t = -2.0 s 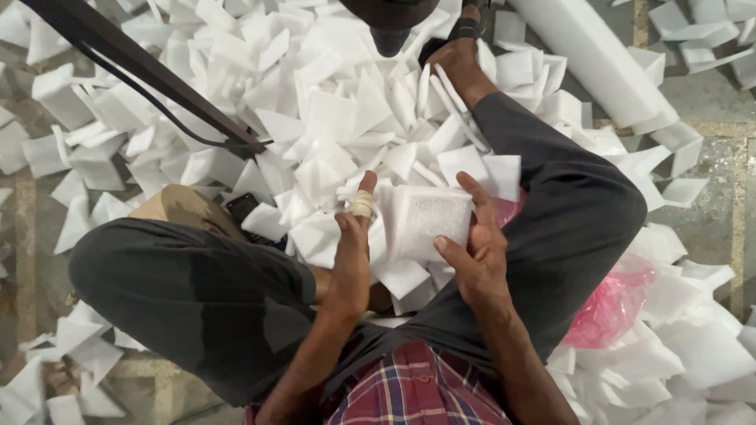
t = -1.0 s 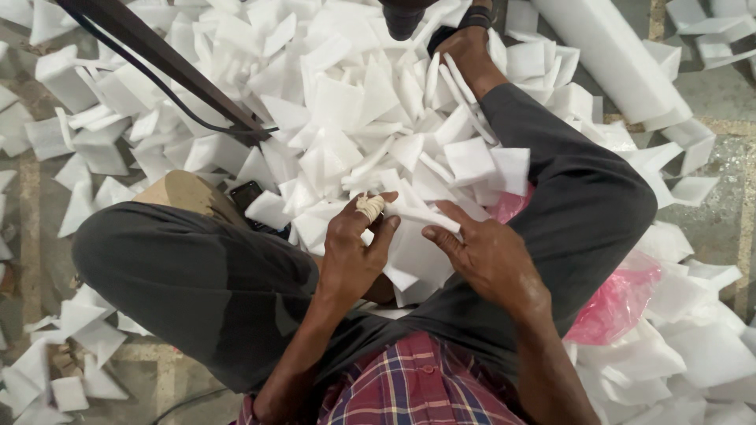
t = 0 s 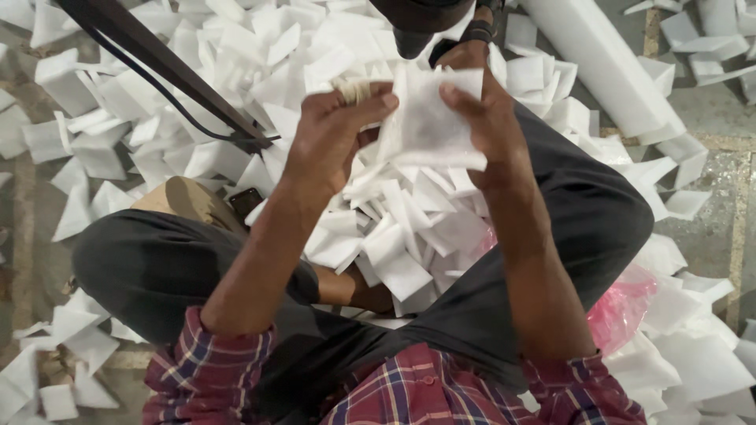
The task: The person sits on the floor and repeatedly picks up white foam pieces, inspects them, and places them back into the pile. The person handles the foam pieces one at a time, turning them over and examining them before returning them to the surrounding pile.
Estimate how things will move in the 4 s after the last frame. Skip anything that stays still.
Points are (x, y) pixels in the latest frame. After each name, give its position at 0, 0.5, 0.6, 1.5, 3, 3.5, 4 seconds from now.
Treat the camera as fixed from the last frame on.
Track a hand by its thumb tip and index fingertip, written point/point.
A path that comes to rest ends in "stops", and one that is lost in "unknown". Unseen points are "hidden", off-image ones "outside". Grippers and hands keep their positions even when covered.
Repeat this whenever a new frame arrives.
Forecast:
white foam corner piece: (432, 118) (423, 197) (422, 236) (428, 253) (439, 232) (437, 215) (437, 128)
left hand: (387, 103)/(393, 92) (393, 183)/(393, 171) (398, 218)/(397, 204) (396, 243)/(391, 222) (412, 241)/(402, 197) (395, 210)/(399, 179) (332, 117)/(390, 79)
right hand: (444, 90)/(435, 80) (429, 170)/(419, 169) (431, 203)/(420, 198) (487, 273)/(473, 234) (436, 228)/(448, 201) (434, 205)/(440, 180) (434, 112)/(442, 84)

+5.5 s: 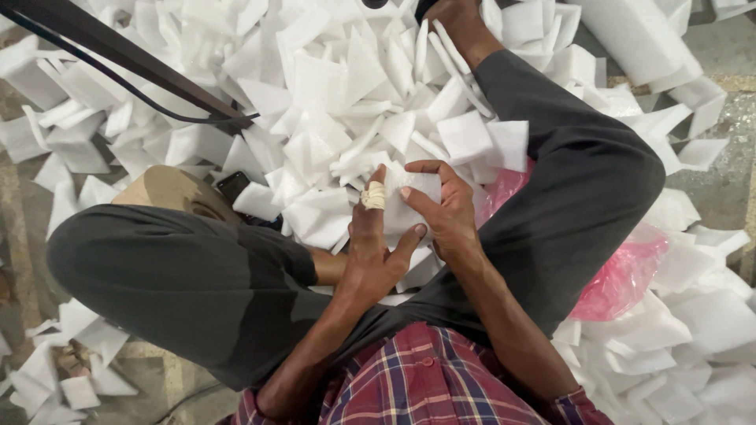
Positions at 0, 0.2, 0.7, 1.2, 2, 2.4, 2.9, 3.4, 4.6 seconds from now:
white foam corner piece: (409, 201) (406, 201) (410, 168) (406, 84) (400, 142) (406, 221) (433, 252) (479, 295) hidden
left hand: (418, 229)/(377, 170) (409, 224)/(371, 165) (400, 207)/(368, 152) (388, 138)/(358, 80) (367, 183)/(368, 156) (378, 233)/(379, 204) (388, 229)/(401, 227) (383, 228)/(383, 221) (384, 230)/(354, 189)
right hand: (404, 190)/(407, 166) (420, 197)/(417, 157) (432, 165)/(435, 133) (426, 78)/(437, 34) (437, 186)/(439, 182) (468, 217)/(465, 186) (461, 233)/(451, 212) (478, 250)/(459, 244) (466, 152)/(476, 133)

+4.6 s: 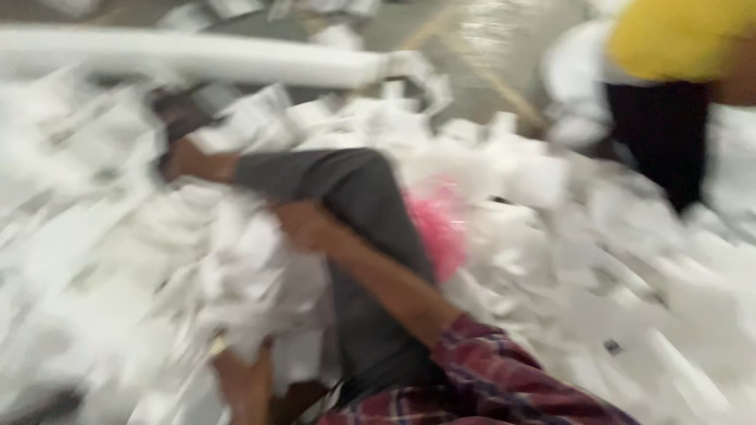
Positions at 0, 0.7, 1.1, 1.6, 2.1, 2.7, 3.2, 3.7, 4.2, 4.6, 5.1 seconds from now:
folded white foam piece: hidden hidden hidden (340, 243) (275, 223) (313, 247) (314, 261) stops
L-shaped white foam piece: hidden hidden hidden (271, 331) (269, 339) (275, 326) (252, 308) (117, 266) (255, 205) (268, 213) (269, 229)
flat white foam piece: hidden hidden hidden hidden hidden hidden hidden hidden hidden (173, 326) (223, 324)
right hand: (266, 230)/(256, 213) (296, 296)/(280, 271) (305, 291)/(295, 268) (332, 242)/(329, 211) (286, 228)/(259, 198) (299, 259)/(293, 244) (266, 307)/(249, 295) (193, 260)/(154, 282) (280, 211)/(272, 188) (296, 214)/(278, 170) (291, 232)/(269, 190)

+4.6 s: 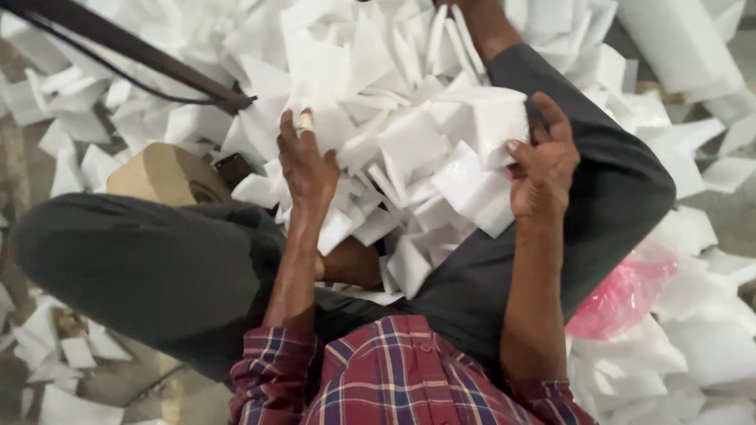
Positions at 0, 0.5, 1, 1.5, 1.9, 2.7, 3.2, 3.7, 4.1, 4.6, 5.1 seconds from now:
L-shaped white foam piece: (488, 123) (477, 136) (435, 162) (450, 182) (396, 158) (441, 202) (417, 180) (375, 171) (255, 145) (234, 103) (226, 98)
flat white foam piece: (328, 128) (366, 166) (385, 155) (385, 206) (393, 202) (408, 195) (375, 177) (336, 171) (189, 157) (151, 89) (148, 78)
heat gun on metal stand: (130, 50) (130, 50) (130, 50) (130, 50) (130, 50) (130, 50) (130, 50) (130, 50) (130, 50) outside outside
left hand: (334, 150)/(307, 112) (354, 177)/(348, 166) (374, 178)/(375, 163) (374, 192)/(367, 177) (347, 150)/(345, 133) (432, 210)/(432, 176) (408, 185)/(388, 143) (367, 180)/(345, 144) (237, 163)/(191, 123) (195, 128)/(175, 64) (193, 115)/(177, 37)
right hand: (510, 148)/(536, 97) (490, 157)/(513, 106) (451, 184)/(467, 131) (462, 193)/(485, 151) (423, 176)/(443, 131) (437, 233)/(465, 189) (693, 139)/(686, 140) (612, 149)/(626, 144) (588, 70)/(629, 44) (271, 108)/(274, 69) (254, 114)/(260, 80)

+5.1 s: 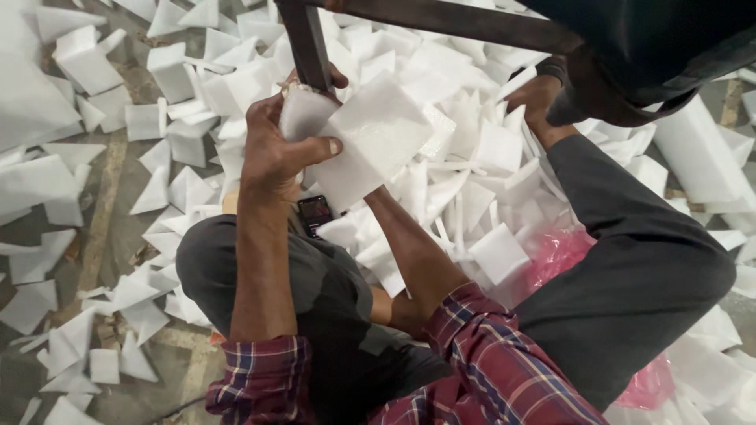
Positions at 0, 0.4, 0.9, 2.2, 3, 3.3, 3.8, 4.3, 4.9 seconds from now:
L-shaped white foam piece: (369, 142) (371, 139) (360, 153) (526, 265) (494, 276) (505, 271) (508, 271) (521, 260) (557, 158)
flat white foam piece: (305, 114) (308, 115) (292, 137) (448, 264) (459, 262) (470, 266) (474, 260) (487, 253) (514, 158)
heat gun on metal stand: (307, 47) (309, 47) (306, 71) stops
left hand: (332, 150)/(337, 88) (332, 153)/(339, 92) (325, 171)/(320, 137) (433, 259)/(431, 240) (456, 268)/(457, 235) (467, 272)/(470, 233) (474, 263)/(473, 228) (443, 246)/(479, 207) (440, 135)/(506, 104)
right hand: (317, 153)/(327, 126) (314, 157)/(325, 131) (373, 200)/(381, 162) (537, 262)/(550, 233) (489, 285)/(510, 246) (503, 275)/(529, 239) (505, 274)/(527, 239) (515, 257)/(536, 219) (563, 144)/(597, 104)

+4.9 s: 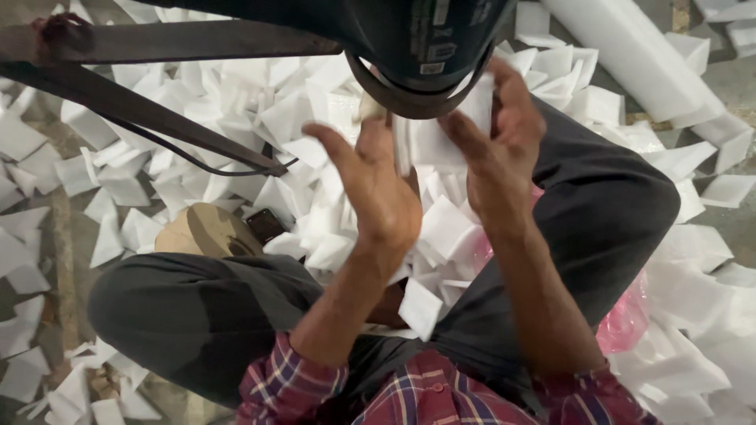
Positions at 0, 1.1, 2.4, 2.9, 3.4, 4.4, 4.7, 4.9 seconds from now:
L-shaped white foam piece: (444, 130) (465, 237) (462, 259) (466, 174) (441, 209) (457, 245) (472, 249) (470, 247)
flat white foam piece: (402, 142) (430, 233) (416, 255) (407, 182) (401, 212) (416, 240) (435, 233) (434, 234)
left hand: (313, 140)/(391, 85) (371, 252)/(419, 183) (427, 241)/(419, 217) (409, 156)/(411, 140) (408, 184)/(408, 171) (405, 230)/(419, 214) (438, 254)/(420, 210) (442, 254)/(428, 205)
right hand: (440, 116)/(466, 65) (471, 237)/(481, 190) (481, 234)/(479, 227) (481, 148)/(473, 152) (460, 181)/(447, 177) (476, 290)/(484, 262) (493, 242)/(491, 228) (485, 233)/(483, 216)

